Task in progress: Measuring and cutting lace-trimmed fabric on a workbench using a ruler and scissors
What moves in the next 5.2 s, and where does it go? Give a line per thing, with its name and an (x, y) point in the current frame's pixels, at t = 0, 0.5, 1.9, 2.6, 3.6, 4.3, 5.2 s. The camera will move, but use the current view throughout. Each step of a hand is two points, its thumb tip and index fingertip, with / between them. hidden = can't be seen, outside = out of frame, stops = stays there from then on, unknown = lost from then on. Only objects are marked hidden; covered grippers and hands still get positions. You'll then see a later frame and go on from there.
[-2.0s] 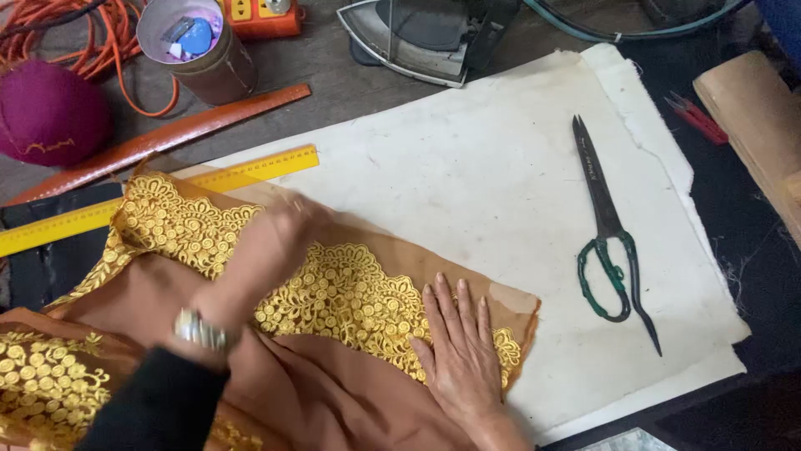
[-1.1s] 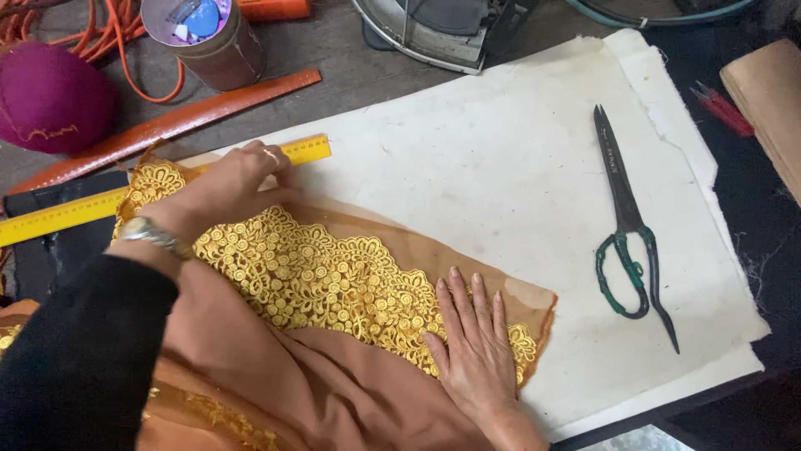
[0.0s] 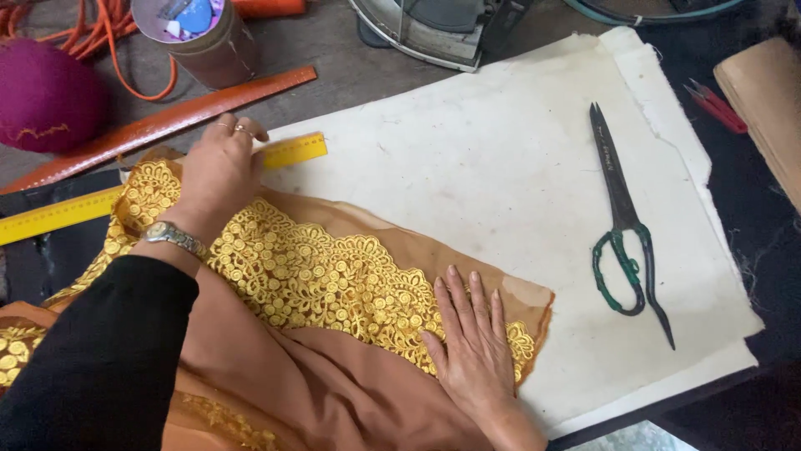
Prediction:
yellow ruler: (110, 203) (197, 173) (350, 146) stops
left hand: (255, 156)/(261, 140) (310, 155)/(317, 139) (232, 212)/(200, 213) (314, 194)/(314, 192) (254, 172)/(255, 161) (330, 228)/(325, 221) (289, 357)/(289, 280)

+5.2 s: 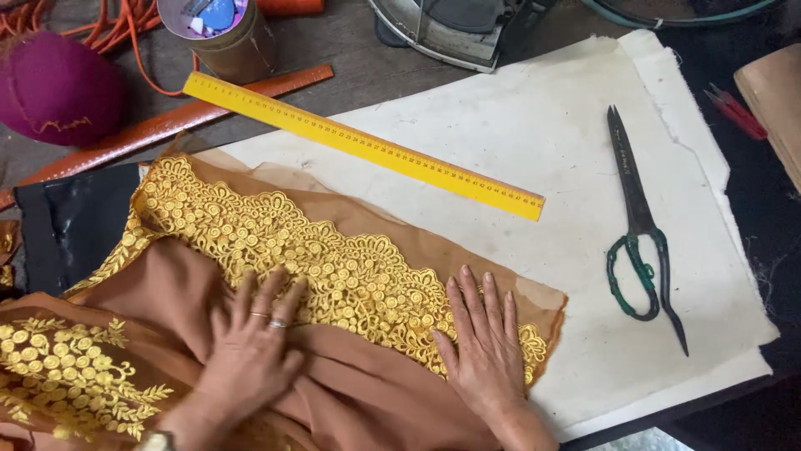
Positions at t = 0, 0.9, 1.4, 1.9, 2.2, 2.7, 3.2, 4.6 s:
brown fabric with gold lace trim: (300, 311) (286, 296) (275, 295) (275, 298) (282, 293) (282, 293) (282, 293) (280, 300)
left hand: (300, 354)/(301, 278) (407, 317)/(387, 253) (387, 303)/(355, 239) (383, 309)/(356, 242) (392, 315)/(370, 247) (394, 313)/(371, 248) (400, 305)/(381, 243) (229, 175)/(217, 165)
right hand: (431, 333)/(450, 282) (432, 333)/(451, 281) (473, 335)/(491, 285) (482, 368)/(486, 337) (479, 373)/(484, 334) (520, 356)/(513, 328) (412, 332)/(419, 277) (412, 332)/(417, 279)

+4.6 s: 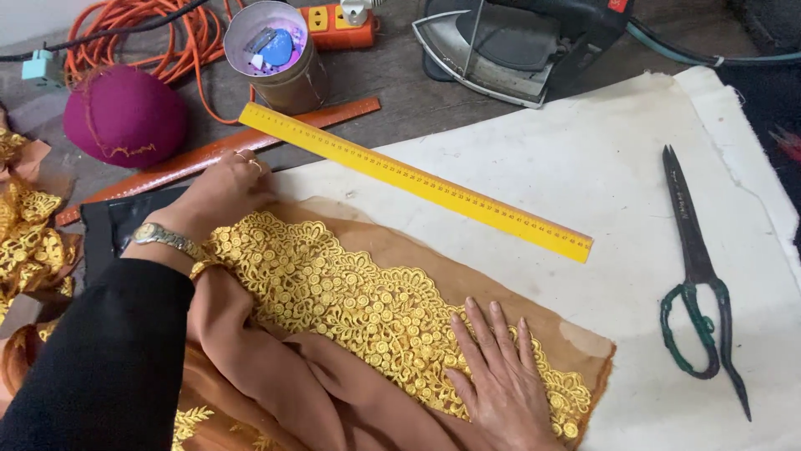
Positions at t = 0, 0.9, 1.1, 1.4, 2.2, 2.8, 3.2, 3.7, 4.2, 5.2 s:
left hand: (272, 198)/(262, 188) (257, 224)/(252, 212) (264, 243)/(261, 228) (285, 224)/(291, 219) (307, 233)/(309, 208) (305, 204)/(306, 176) (215, 161)/(217, 156) (314, 243)/(289, 215) (270, 211)/(252, 194) (326, 256)/(291, 209)

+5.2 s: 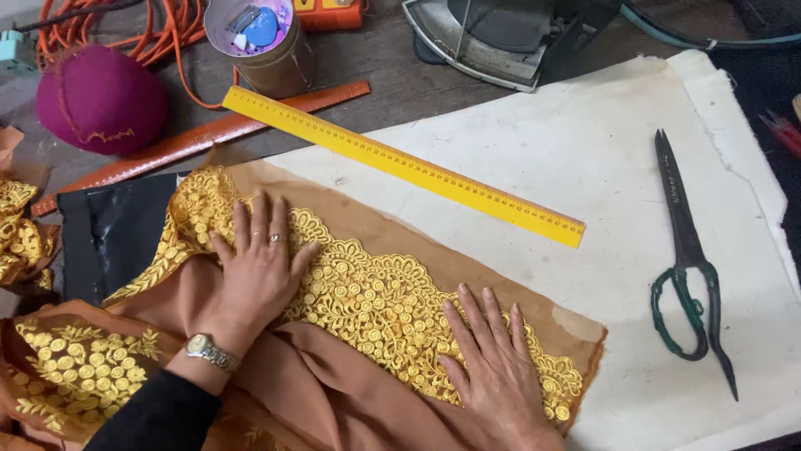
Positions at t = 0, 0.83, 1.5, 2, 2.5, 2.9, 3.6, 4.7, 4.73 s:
brown fabric with gold lace trim: (305, 313) (315, 314) (288, 299) (293, 293) (311, 311) (319, 312) (324, 314) (298, 306) (298, 306)
left hand: (318, 243)/(281, 195) (376, 213)/(373, 208) (414, 276)/(428, 247) (405, 254)/(416, 243) (390, 224)/(382, 214) (411, 240)/(409, 221) (404, 211)/(403, 208) (390, 310)/(405, 279) (390, 310)/(405, 278)

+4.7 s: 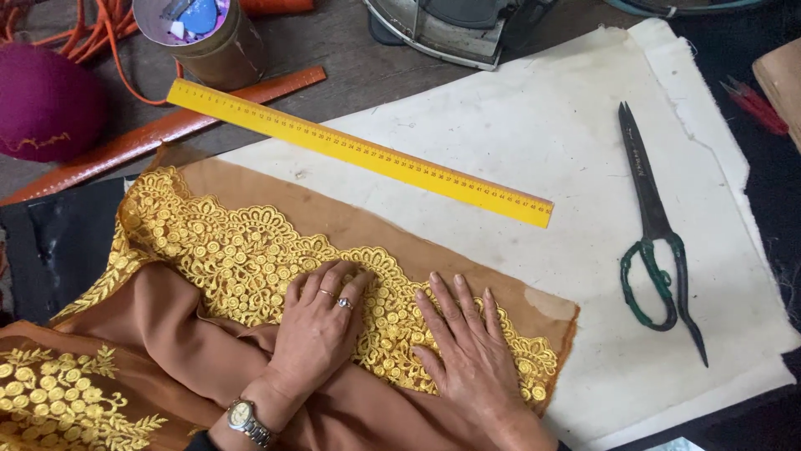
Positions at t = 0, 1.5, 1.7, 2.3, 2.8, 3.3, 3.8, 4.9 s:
brown fabric with gold lace trim: (260, 311) (260, 311) (260, 311) (257, 308) (243, 306) (255, 296) stops
left hand: (359, 306)/(372, 272) (373, 299)/(350, 235) (417, 319)/(418, 256) (395, 240)/(396, 211) (393, 236)/(386, 218) (422, 319)/(427, 258) stops
right hand: (412, 348)/(417, 293) (412, 347)/(419, 293) (414, 346)/(422, 291) (417, 347)/(424, 291) (417, 348)/(425, 292) (417, 346)/(430, 291) (452, 355)/(463, 294) (583, 348)/(589, 358)

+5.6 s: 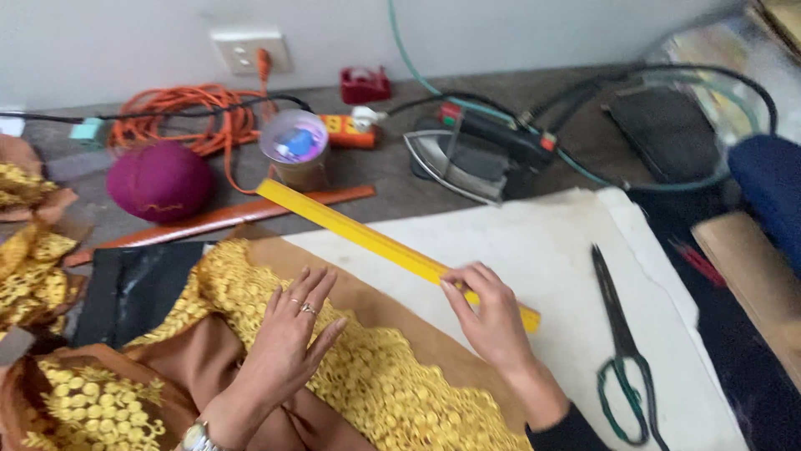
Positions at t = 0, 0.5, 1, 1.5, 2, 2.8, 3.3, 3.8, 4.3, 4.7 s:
yellow ruler: (394, 253) (394, 253) (394, 253) (386, 244) (398, 252) hidden hidden outside outside outside
small white tailor's chalk: hidden (286, 146) (308, 131) hidden hidden hidden (617, 372) (611, 379) (619, 388) (614, 390)
right hand: (445, 282)/(443, 283) (292, 149)/(288, 142) (298, 138)/(302, 132) (461, 254)/(462, 258) (519, 289)/(521, 288) (537, 398)/(527, 389) (621, 375)/(611, 355) (615, 381)/(604, 369) (622, 389)/(616, 384) (620, 390)/(613, 386)

